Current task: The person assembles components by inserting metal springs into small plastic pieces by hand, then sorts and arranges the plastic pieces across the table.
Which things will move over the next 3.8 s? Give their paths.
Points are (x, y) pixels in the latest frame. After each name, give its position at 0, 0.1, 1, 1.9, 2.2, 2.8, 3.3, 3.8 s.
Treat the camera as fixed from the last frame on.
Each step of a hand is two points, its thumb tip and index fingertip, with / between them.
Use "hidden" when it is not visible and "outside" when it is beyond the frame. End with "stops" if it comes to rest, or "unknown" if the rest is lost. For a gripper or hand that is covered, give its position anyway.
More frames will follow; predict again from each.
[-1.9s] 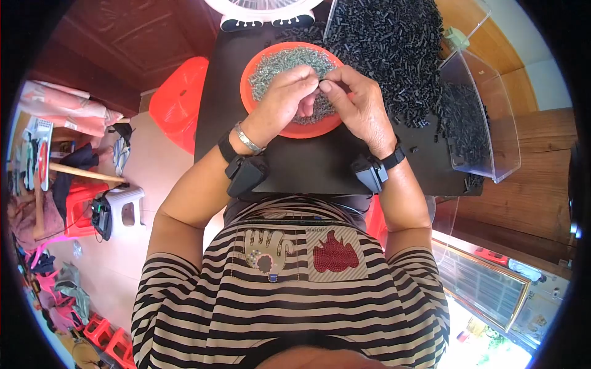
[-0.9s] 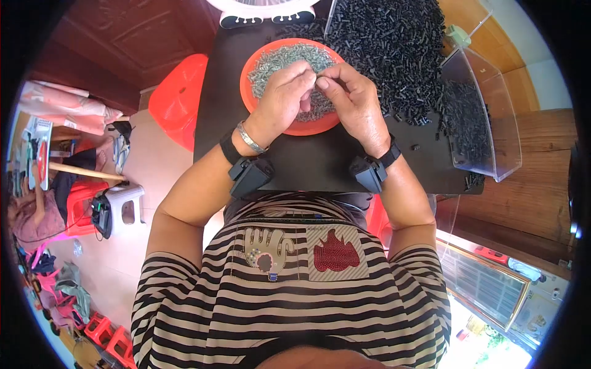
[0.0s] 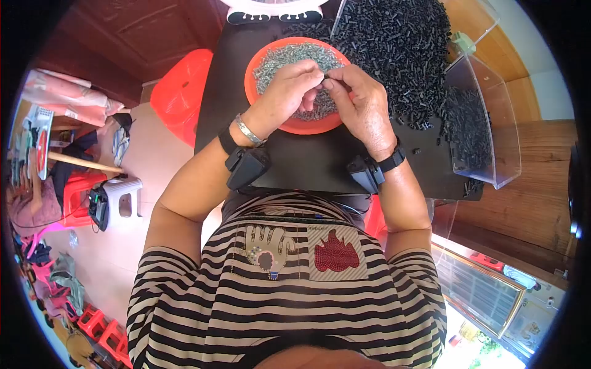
right hand: (328, 84)/(330, 76) (329, 84)/(331, 75) (322, 88)/(324, 71) (321, 90)/(322, 72) (321, 91)/(323, 72) stops

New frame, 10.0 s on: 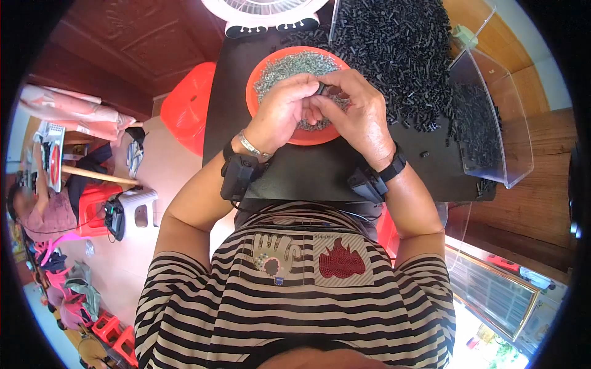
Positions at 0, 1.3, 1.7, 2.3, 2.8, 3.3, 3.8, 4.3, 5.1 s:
small black plastic piece: (320, 89) (348, 71) (344, 72) (330, 80) (321, 81) (295, 69) (311, 82) (317, 88) (314, 86)
left hand: (311, 79)/(325, 88) (308, 315)/(313, 299) outside (290, 65)/(300, 71) (316, 73)/(320, 85) (290, 61)/(299, 76) (307, 75)/(306, 95) (317, 84)/(309, 104) (311, 82)/(311, 101)
right hand: (316, 100)/(322, 80) (342, 80)/(351, 68) (340, 81)/(347, 70) (324, 95)/(332, 75) (323, 95)/(327, 75) (323, 95)/(322, 90) (329, 85)/(325, 78) (329, 90)/(323, 84) (320, 88)/(315, 80)

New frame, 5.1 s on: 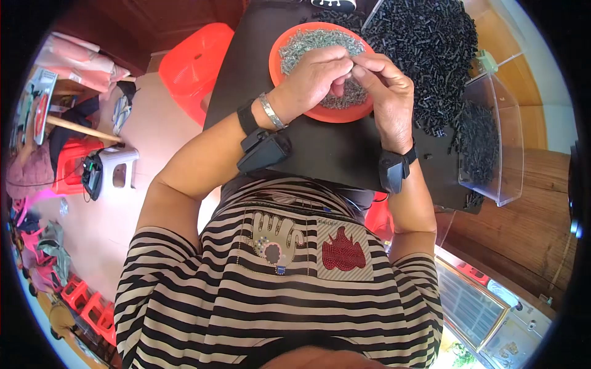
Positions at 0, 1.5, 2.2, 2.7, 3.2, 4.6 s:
small metal spring: hidden (348, 67) (349, 66) (355, 68) (357, 68) (358, 73)
left hand: (351, 60)/(344, 79) (345, 55)/(337, 69) (341, 43)/(340, 60) (341, 43)/(344, 61) (336, 42)/(337, 63) (348, 50)/(349, 69)
right hand: (356, 68)/(355, 59) (348, 71)/(346, 60) (354, 70)/(348, 61) (357, 75)/(358, 63) (359, 75)/(359, 64) (363, 76)/(367, 68)

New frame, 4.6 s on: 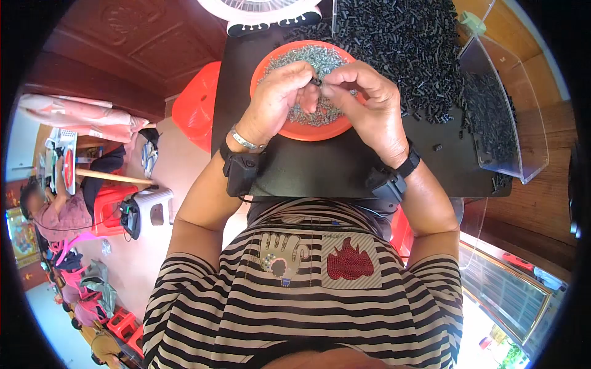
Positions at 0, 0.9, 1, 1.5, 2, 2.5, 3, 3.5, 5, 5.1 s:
small black plastic piece: (316, 81) (325, 89) (326, 90) (331, 95) (320, 86) (316, 78) (313, 79) (318, 83) (294, 61) (294, 60)
left hand: (306, 66)/(316, 84) (329, 94)/(324, 97) (332, 97)/(325, 98) (325, 84)/(324, 97) (311, 75)/(316, 92) (306, 69)/(317, 80) (307, 69)/(313, 83) (312, 72)/(313, 89) (284, 57)/(296, 70) (284, 56)/(295, 69)
right hand: (328, 87)/(328, 78) (329, 77)/(329, 98) (329, 78)/(330, 99) (330, 87)/(329, 93) (328, 91)/(330, 86) (330, 81)/(326, 86) (331, 82)/(328, 93) (329, 87)/(328, 95) (319, 113)/(319, 108) (317, 113)/(318, 110)

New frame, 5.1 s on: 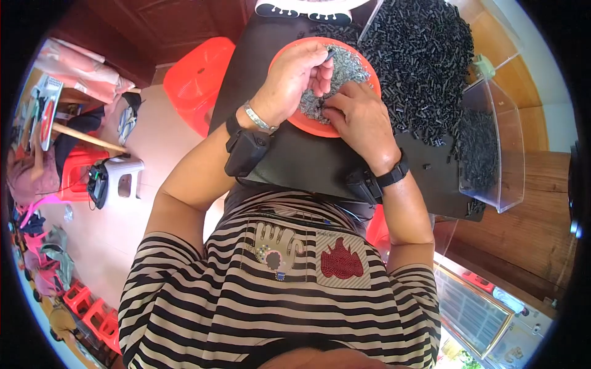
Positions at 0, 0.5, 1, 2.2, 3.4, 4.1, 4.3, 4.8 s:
small black plastic piece: (330, 55) (339, 65) (346, 81) (349, 81) (354, 88) (353, 86) (352, 85) hidden
small metal spring: hidden (347, 81) (353, 81) stops
left hand: (322, 49)/(327, 64) (334, 58)/(336, 75) (345, 71)/(343, 89) (345, 74)/(345, 90) (350, 82)/(347, 96) stops
right hand: (331, 111)/(333, 108) (354, 82)/(349, 79) (364, 81)/(359, 76) (356, 88)/(348, 79) (366, 82)/(360, 76) (362, 82)/(358, 77) (364, 79)/(361, 75) (360, 80)/(354, 76)

